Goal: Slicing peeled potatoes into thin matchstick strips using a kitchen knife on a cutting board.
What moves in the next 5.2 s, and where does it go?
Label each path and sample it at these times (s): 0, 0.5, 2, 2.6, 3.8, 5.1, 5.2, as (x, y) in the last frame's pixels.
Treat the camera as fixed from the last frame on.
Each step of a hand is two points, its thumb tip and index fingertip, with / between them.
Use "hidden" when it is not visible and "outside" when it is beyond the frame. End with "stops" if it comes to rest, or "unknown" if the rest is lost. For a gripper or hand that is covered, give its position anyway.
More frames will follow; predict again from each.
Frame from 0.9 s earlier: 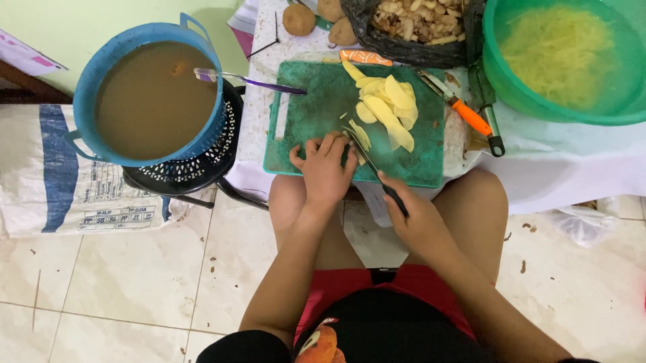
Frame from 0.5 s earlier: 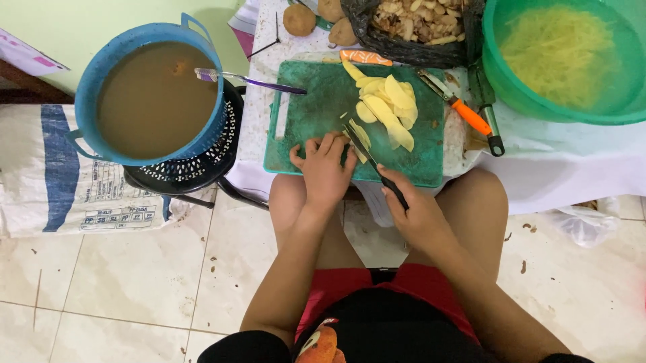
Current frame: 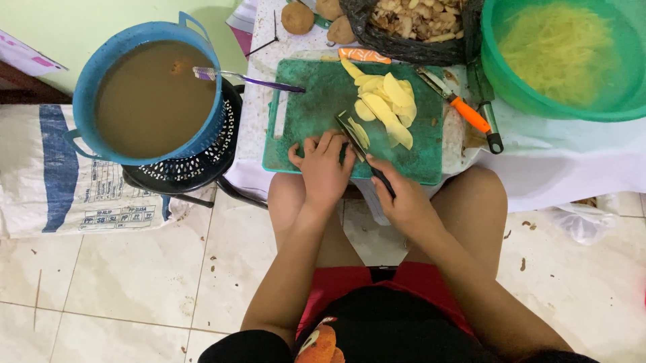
black-handled kitchen knife: (365, 157) (374, 164) (376, 166) (366, 148) (381, 177) (374, 176) (370, 173)
right hand: (376, 180)/(369, 160) (386, 187)/(379, 165) (388, 193)/(378, 170) (379, 170)/(369, 149) (396, 203)/(391, 182) (384, 201)/(378, 177) (379, 199)/(372, 176)

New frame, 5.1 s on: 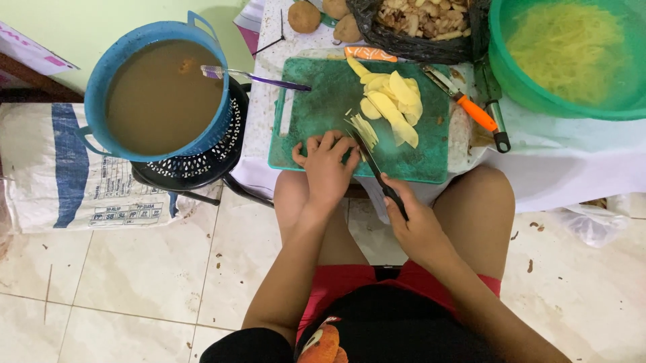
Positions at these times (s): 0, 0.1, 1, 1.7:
black-handled kitchen knife: (378, 174) (375, 172) (387, 180) (392, 186)
right hand: (389, 200)/(383, 176) (383, 198)/(377, 175) (402, 209)/(392, 183) (408, 217)/(400, 194)

